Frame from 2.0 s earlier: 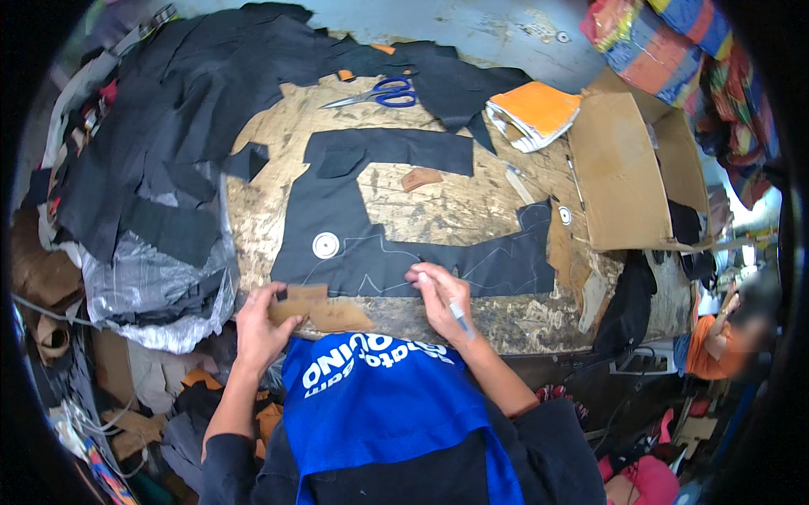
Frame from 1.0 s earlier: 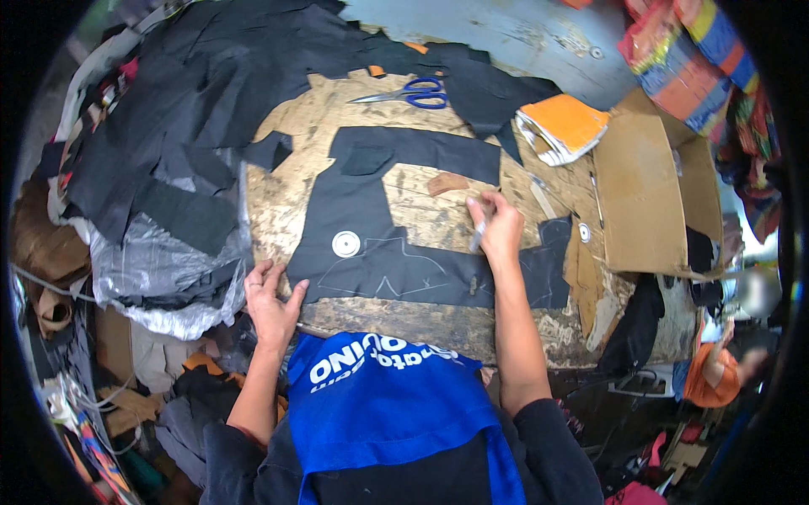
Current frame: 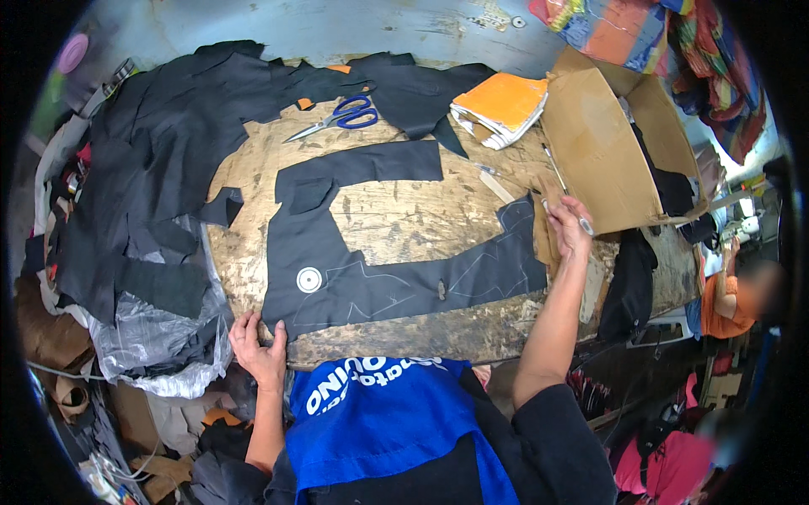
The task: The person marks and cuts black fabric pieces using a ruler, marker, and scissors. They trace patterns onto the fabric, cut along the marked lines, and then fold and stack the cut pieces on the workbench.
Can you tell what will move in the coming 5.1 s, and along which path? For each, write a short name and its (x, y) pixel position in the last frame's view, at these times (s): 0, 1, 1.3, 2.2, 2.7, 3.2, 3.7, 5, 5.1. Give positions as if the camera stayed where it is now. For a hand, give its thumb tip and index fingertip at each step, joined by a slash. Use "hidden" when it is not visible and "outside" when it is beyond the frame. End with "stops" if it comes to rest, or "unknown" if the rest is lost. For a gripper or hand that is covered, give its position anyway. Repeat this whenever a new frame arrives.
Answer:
clear marking pen: (575, 221) (433, 223) (318, 325) (335, 268) (338, 256) (301, 303) (288, 288) (333, 228) (335, 226)
white ruler-like strip template: (497, 187) (414, 180) (278, 289) (287, 294) (289, 291) (290, 284) (291, 279) (282, 277) (281, 277)
left hand: (278, 326)/(259, 315) (319, 354)/(306, 342) (350, 359)/(341, 344) (373, 338)/(340, 293) (374, 337)/(333, 291) (379, 340)/(342, 299) (379, 340)/(343, 299) (305, 301)/(299, 273) (302, 299)/(298, 273)
right hand: (552, 205)/(563, 197) (426, 192)/(420, 188) (305, 306)/(293, 301) (316, 253)/(308, 249) (300, 239)/(295, 234) (285, 327)/(287, 320) (275, 319)/(279, 313) (304, 247)/(311, 246) (305, 247)/(313, 247)

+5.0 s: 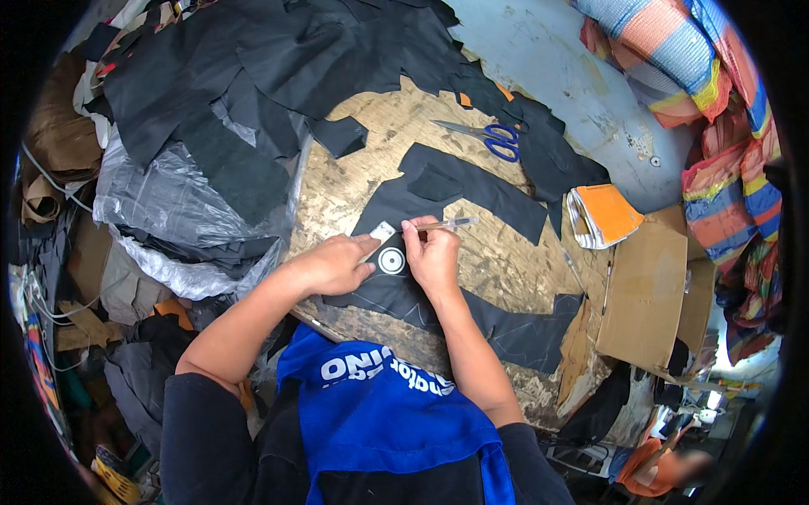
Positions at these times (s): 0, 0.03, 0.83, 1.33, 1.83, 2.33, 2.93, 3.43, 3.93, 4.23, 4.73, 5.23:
clear marking pen: (440, 225) (443, 224) (458, 248) (437, 237) (524, 217) (544, 248) stops
white ruler-like strip template: (374, 239) (374, 239) (329, 214) (326, 212) (328, 208) (338, 209) (338, 209) (338, 209) hidden hidden hidden hidden
blue-handled scissors: (485, 135) (485, 135) (485, 135) (485, 135) (485, 135) (485, 135) (485, 135) (487, 136) (512, 310) (488, 313) (459, 294) (445, 283)
black fabric piece with white round sticker: (398, 274) (398, 274) (398, 274) (398, 274) (398, 274) (398, 274) (404, 266) (423, 257) (509, 239) (485, 235) (464, 259) (453, 299)
left hand: (371, 271)/(376, 240) (370, 268)/(375, 240) (333, 242)/(325, 215) (323, 236)/(316, 216) (313, 234)/(309, 213) (365, 247)/(340, 209) (361, 247)/(334, 224) (391, 244)/(390, 230) (445, 219)/(467, 175) (439, 198)/(471, 159) (435, 223)/(470, 178) (419, 259)/(471, 207)
right hand: (401, 222)/(406, 225) (403, 223)/(407, 227) (420, 231)/(416, 232) (390, 232)/(394, 232) (502, 226)/(506, 244) (586, 349)/(583, 356) (523, 188)/(524, 185) (493, 155)/(499, 150) (494, 345)/(498, 282) (467, 363)/(464, 284) (427, 310)/(448, 316) (411, 300)/(429, 279)

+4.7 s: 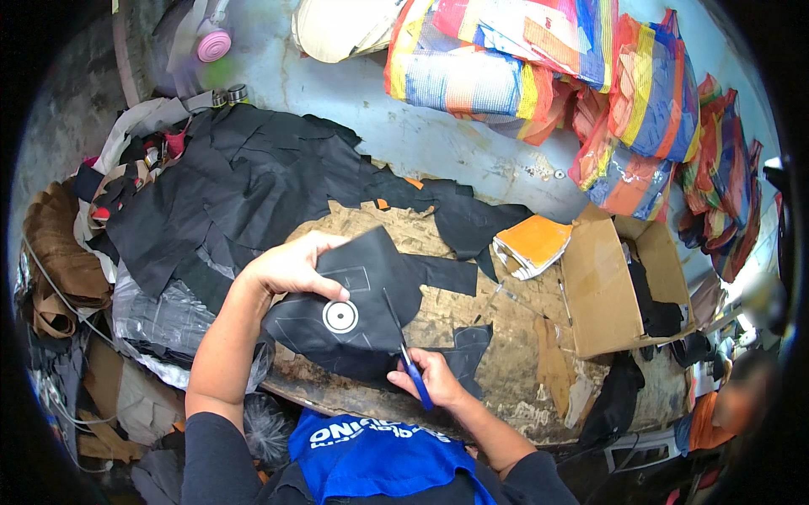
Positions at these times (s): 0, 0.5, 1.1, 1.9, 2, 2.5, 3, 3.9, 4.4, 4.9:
blue-handled scissors: (406, 353) (399, 350) (384, 330) (480, 372) (455, 384) (439, 407) (413, 379) (389, 379) (422, 385) (516, 385)
black fabric piece with white round sticker: (349, 313) (350, 340) (317, 333) (314, 338) (288, 327) (346, 319) (349, 348) (336, 360) (297, 343) (370, 333)
black fabric piece with traced outlines: hidden hidden hidden hidden hidden hidden hidden hidden (401, 323) (419, 327)
left hand: (349, 303)/(369, 268) (350, 330)/(382, 287) (314, 321)/(335, 281) (315, 345)/(318, 305) (344, 370)/(352, 325) (370, 296)/(373, 296) (374, 324)/(371, 317) (361, 350)/(360, 345) (316, 320)/(313, 318) (417, 324)/(412, 278)
right hand: (385, 373)/(406, 374) (373, 369)/(385, 351) (369, 350)/(379, 345) (467, 382)/(467, 390) (444, 405)/(445, 407) (431, 446)/(425, 422) (416, 436)/(386, 398) (367, 399)/(384, 407) (409, 403)/(430, 405) (503, 397)/(519, 406)

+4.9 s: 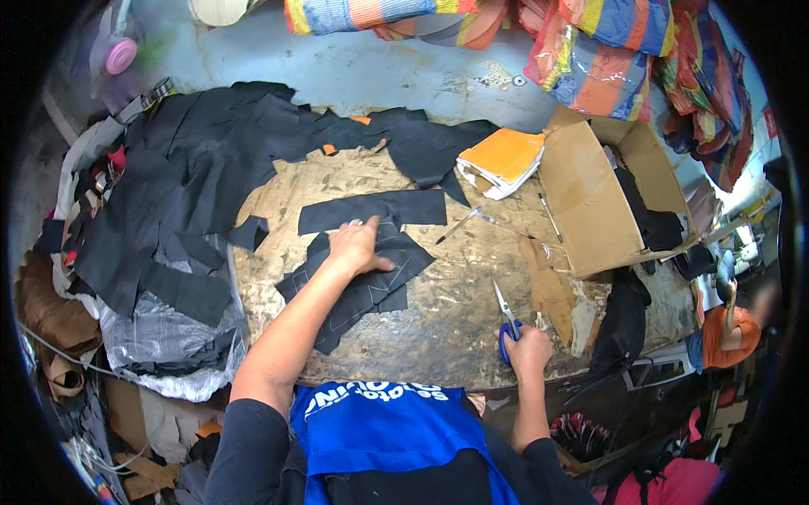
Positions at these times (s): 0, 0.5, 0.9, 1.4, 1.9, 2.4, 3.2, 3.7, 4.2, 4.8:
blue-handled scissors: (508, 321) (508, 299) stops
black fabric piece with white round sticker: (348, 288) (353, 298) (413, 280) (681, 168) (646, 212) stops
black fabric piece with traced outlines: (392, 271) (415, 271) (455, 268) (655, 143) hidden hidden hidden hidden hidden hidden
small angular black fabric offcut: (330, 258) (330, 258) (330, 258) (330, 258) (330, 258) (330, 258) (341, 180) (312, 157) stops
long black fabric strip: (373, 208) (373, 208) (373, 208) (373, 208) (373, 208) (373, 208) (373, 208) (378, 210) (374, 185) (355, 184)
orange notebook: (501, 160) (501, 160) (501, 160) (501, 160) (501, 160) (501, 160) (501, 160) (500, 160) (505, 170) (514, 182)
left hand: (388, 269)/(374, 221) (395, 274)/(394, 257) (355, 303)/(337, 270) unknown
right hand: (500, 332)/(519, 340) (453, 317)/(484, 276) (477, 263)/(466, 249) (694, 174)/(695, 186) (703, 361)/(715, 303) (528, 451)/(532, 449) (501, 301)/(513, 285) (508, 188)/(505, 198) (503, 189)/(508, 189) (516, 206)/(520, 206)

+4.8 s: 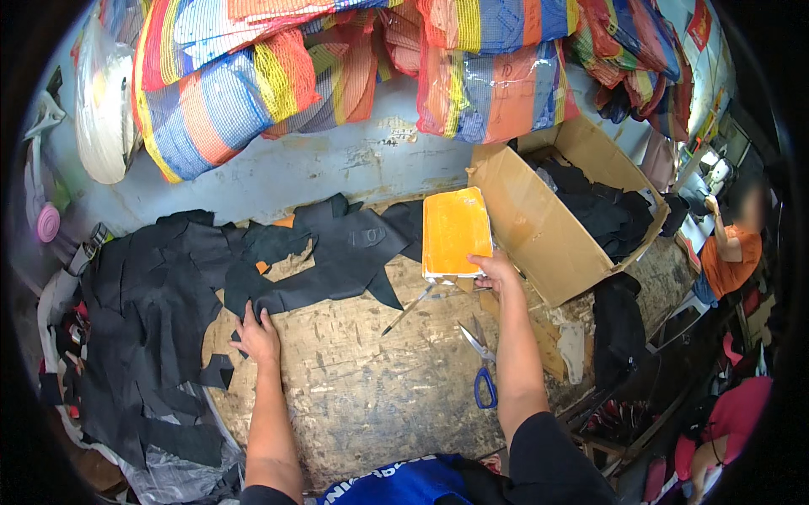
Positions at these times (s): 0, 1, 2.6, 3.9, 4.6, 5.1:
large wide black fabric sheet: hidden hidden (120, 466) (120, 394) (115, 398) (322, 423)
left hand: (264, 312)/(248, 303) (395, 258)/(381, 239) unknown

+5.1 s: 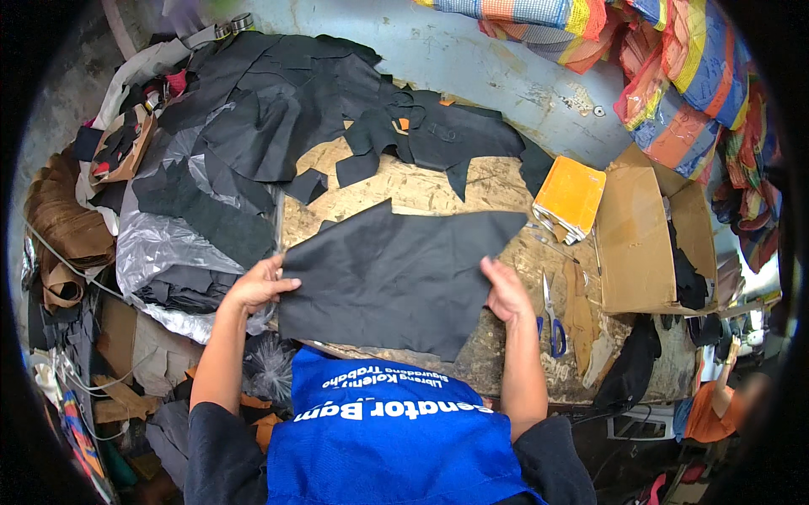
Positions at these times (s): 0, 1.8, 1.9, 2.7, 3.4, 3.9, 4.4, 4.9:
large wide black fabric sheet: (392, 280) (185, 177) stops
large notched black fabric sheet: (265, 126) (312, 217) (316, 216) (413, 278) (416, 267) (418, 260) stops
small rectangular black fabric piece: hidden hidden hidden (353, 146) (353, 146) (394, 127) (391, 159) (367, 213)
left hand: (301, 274)/(305, 253) (286, 207)/(323, 208) (289, 215)/(326, 216) (281, 192)/(341, 211) (378, 224)/(372, 209) (372, 127)/(383, 111) (354, 126)/(392, 107) (336, 185)/(370, 166)
right hand: (484, 257)/(472, 252) (406, 213)/(422, 191) (429, 200)/(436, 183) (485, 306)/(495, 275) (439, 296)/(452, 269) (388, 295)/(400, 258) (440, 229)/(431, 192) (400, 242)/(414, 223)

